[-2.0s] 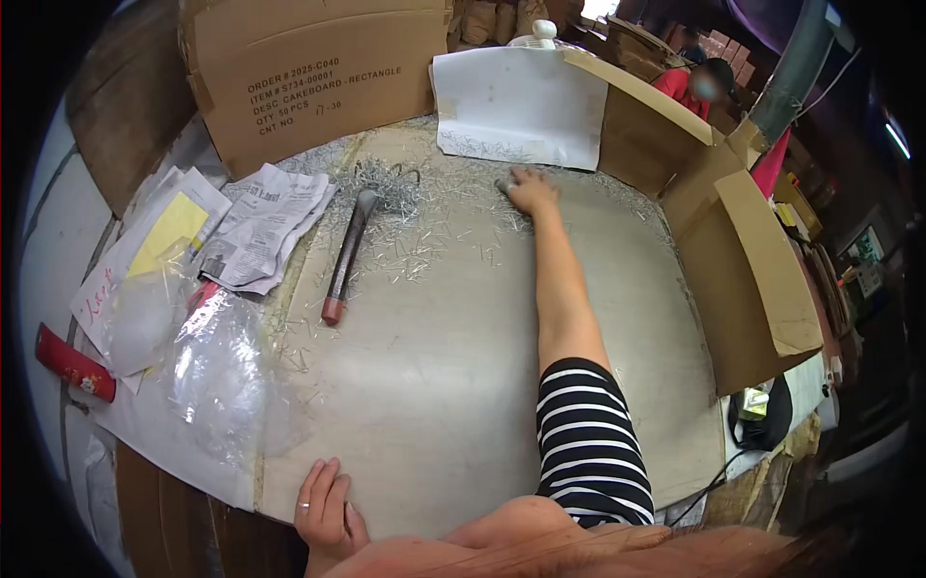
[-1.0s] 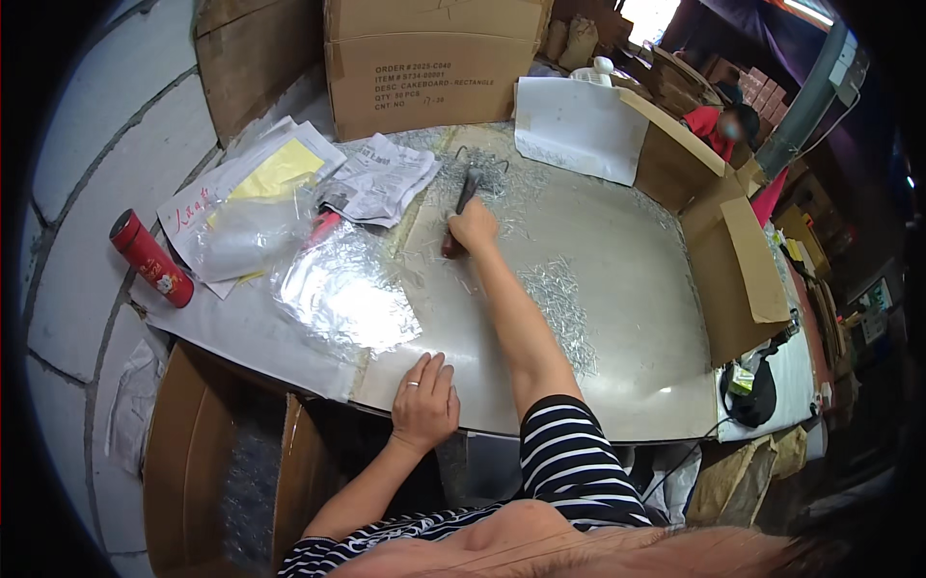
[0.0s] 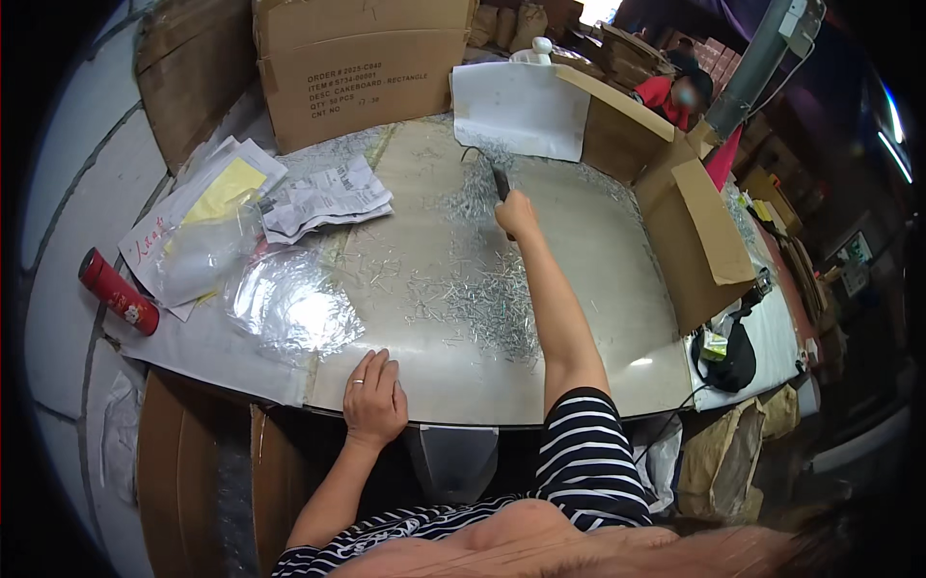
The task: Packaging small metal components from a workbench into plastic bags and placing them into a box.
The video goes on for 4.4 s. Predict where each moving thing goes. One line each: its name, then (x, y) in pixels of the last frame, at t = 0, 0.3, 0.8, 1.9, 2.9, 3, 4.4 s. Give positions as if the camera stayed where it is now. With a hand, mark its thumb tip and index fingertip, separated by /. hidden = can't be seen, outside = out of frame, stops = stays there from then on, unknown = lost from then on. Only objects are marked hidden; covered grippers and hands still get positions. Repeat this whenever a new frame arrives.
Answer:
hand rake with dark, red-tipped handle: (501, 184) (533, 232) (555, 258) (642, 273) (653, 294) stops
pile of small metal pins: (489, 275) (483, 275) (480, 296) (487, 281) (474, 288) (478, 285) (595, 187)
left hand: (394, 385)/(394, 363) (388, 382)/(388, 360) (389, 375)/(388, 356) (395, 364)/(393, 336) (451, 289)/(445, 267) (454, 274)/(448, 254) (477, 212)/(480, 210)
right hand: (504, 205)/(510, 206) (543, 257)/(543, 240) (563, 281)/(554, 249) (636, 300)/(647, 276) (487, 302)/(498, 269) (490, 290)/(499, 260) (589, 177)/(583, 176)

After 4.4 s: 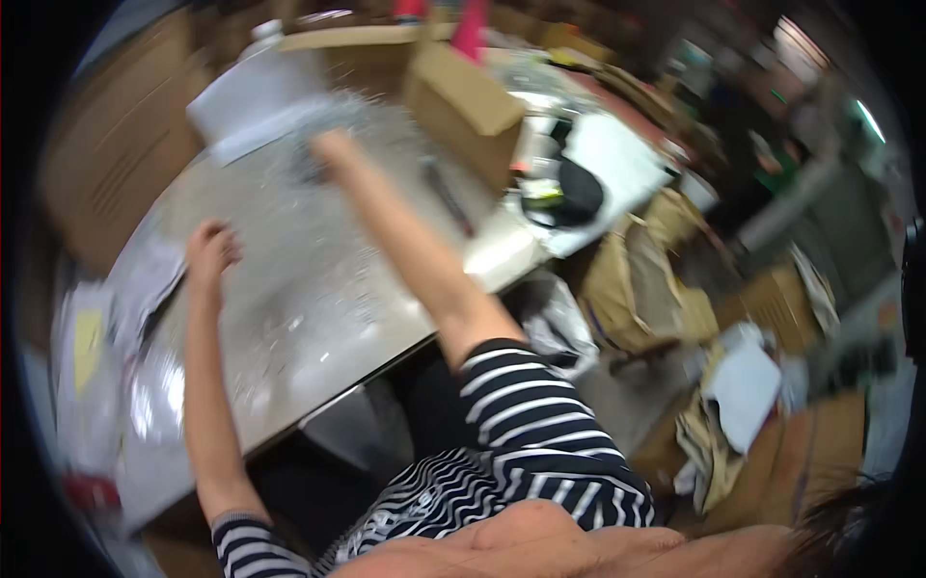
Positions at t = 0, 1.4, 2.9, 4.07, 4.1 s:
hand rake with dark, red-tipped handle: (441, 189) (364, 143) (367, 151) stops
pile of small metal pins: (321, 137) (226, 250) (269, 202) (333, 142) (331, 144)
left hand: (230, 234)/(233, 229) (205, 245)/(214, 240) (238, 377)/(224, 358) unknown
right hand: (312, 133)/(309, 136) (365, 155)/(366, 152) (262, 193)/(259, 194) (338, 137)/(330, 135) (338, 138)/(330, 136)

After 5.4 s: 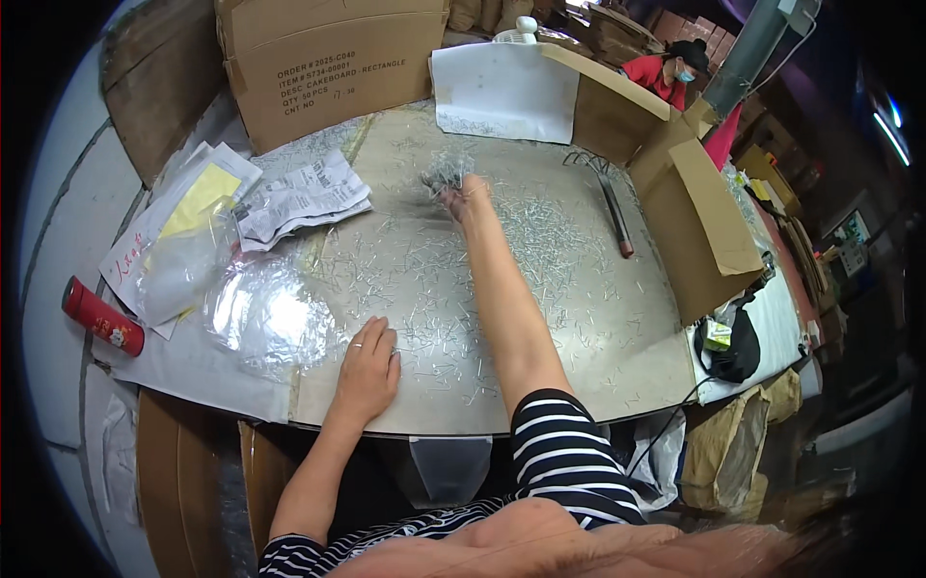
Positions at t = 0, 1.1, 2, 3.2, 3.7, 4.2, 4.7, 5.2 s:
pile of small metal pins: (449, 173) (474, 240) (486, 248) (471, 256) stops
left hand: (395, 357)/(392, 331) (396, 347)/(394, 327) (388, 343)/(390, 324) (390, 350)/(393, 330) (383, 350)/(388, 328) (376, 352)/(383, 330) (382, 351)/(390, 337) (334, 421)/(338, 408)
right hand: (460, 164)/(449, 160) (483, 169)/(468, 169) (441, 244)/(443, 238) (531, 105)/(526, 101) (531, 192)/(528, 188) (635, 282)/(642, 267) (624, 359)/(642, 341) (468, 365)/(488, 331)

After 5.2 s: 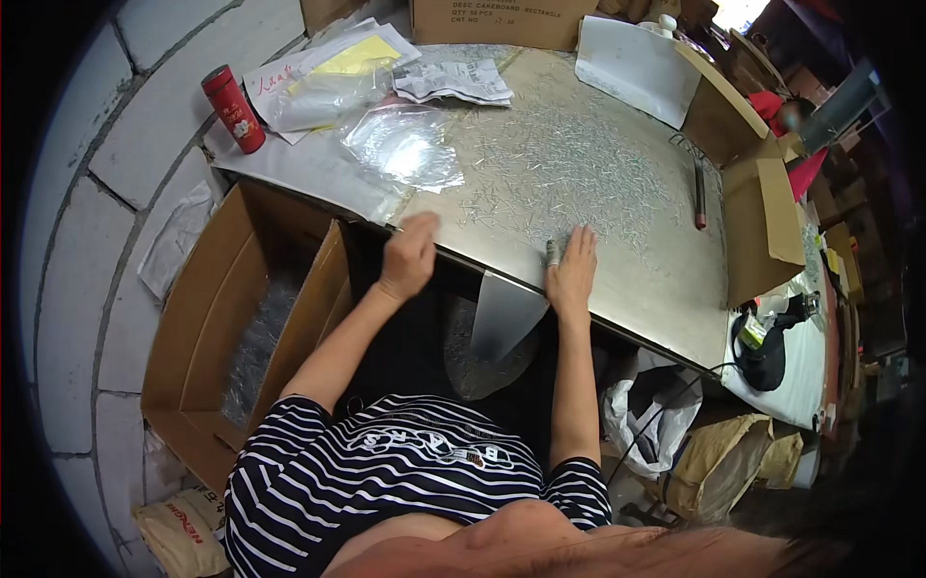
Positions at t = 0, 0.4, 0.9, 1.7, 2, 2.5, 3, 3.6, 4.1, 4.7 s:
small clear plastic bag: hidden (430, 170) (449, 196) (459, 183) (488, 235) (498, 302) (492, 337) (452, 394) (463, 384) (466, 384)
left hand: (430, 235)/(440, 224) (418, 209)/(423, 185) (440, 225)/(444, 207) (443, 180)/(444, 188) (466, 198)/(467, 213) (479, 256)/(474, 278) (501, 300)/(503, 298) (462, 370)/(464, 369) (473, 352)/(471, 336) (472, 324)/(494, 344)
right hand: (552, 245)/(578, 226) (442, 219)/(438, 194) (508, 238)/(502, 216) (552, 286)/(553, 269) (518, 256)/(542, 220) (542, 266)/(537, 266) (513, 313)/(513, 304) (482, 382)/(482, 377) (539, 339)/(539, 331) (520, 276)/(524, 252)

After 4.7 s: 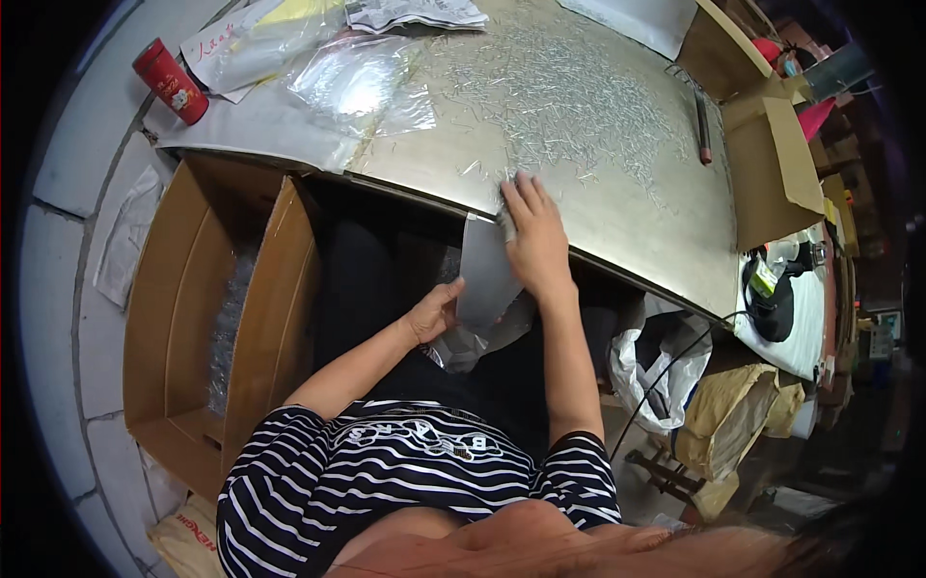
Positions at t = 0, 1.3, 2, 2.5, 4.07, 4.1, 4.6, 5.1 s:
small clear plastic bag: (457, 344) (473, 352) (517, 316) (591, 286) (740, 274) stops
small clear plastic bag: hidden hidden (493, 366) (556, 345) (464, 315) (468, 321) (475, 337) (473, 336)
left hand: (459, 274)/(486, 296) (484, 314)/(497, 328) (499, 328)/(501, 324) (527, 315)/(524, 323) (455, 286)/(458, 290) (460, 288)/(462, 290) (454, 322)/(449, 312) (463, 276)/(477, 291)
right hand: (512, 215)/(515, 186) (495, 326)/(498, 311) (529, 299)/(528, 297) (608, 273)/(605, 277) (525, 234)/(529, 211) (506, 262)/(509, 237) (500, 325)/(499, 318) (505, 209)/(511, 175)

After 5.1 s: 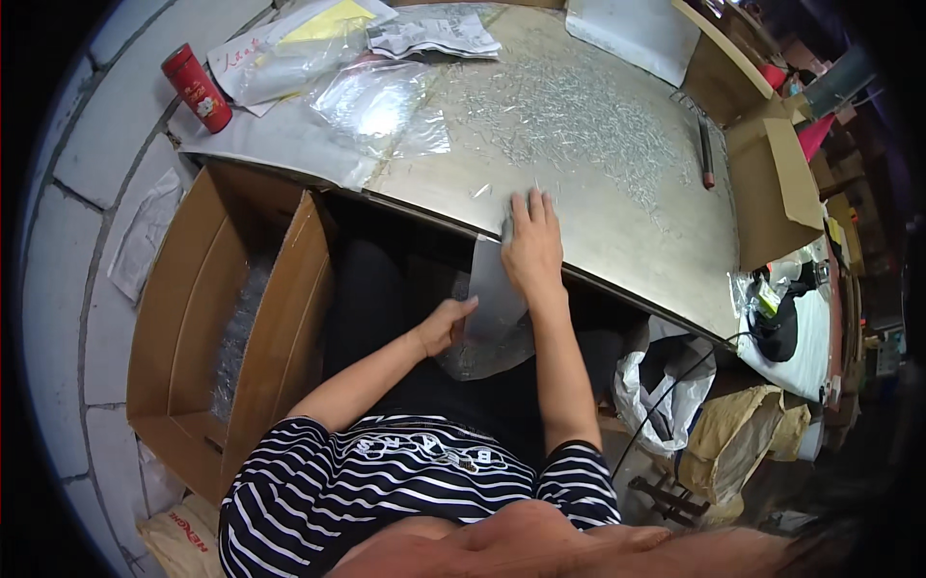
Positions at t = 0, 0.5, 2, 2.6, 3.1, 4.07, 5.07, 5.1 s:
small clear plastic bag: (477, 351) (475, 355) (647, 296) (733, 262) (738, 284) stops
small clear plastic bag: (422, 133) (422, 133) (422, 133) (422, 133) (422, 133) (455, 270) (457, 360) (458, 359)
left hand: (470, 295)/(483, 310) (475, 344)/(490, 331) (469, 304)/(488, 304) (473, 305)/(481, 302) (490, 242)/(486, 192) (438, 214)/(430, 246) (476, 319)/(480, 320) (473, 325)/(477, 327)
right hand: (510, 230)/(516, 197) (489, 222)/(485, 188) (657, 292)/(657, 291) (726, 260)/(732, 239) (570, 187)/(578, 162) (509, 294)/(530, 252) (485, 329)/(494, 305) (482, 335)/(490, 313)

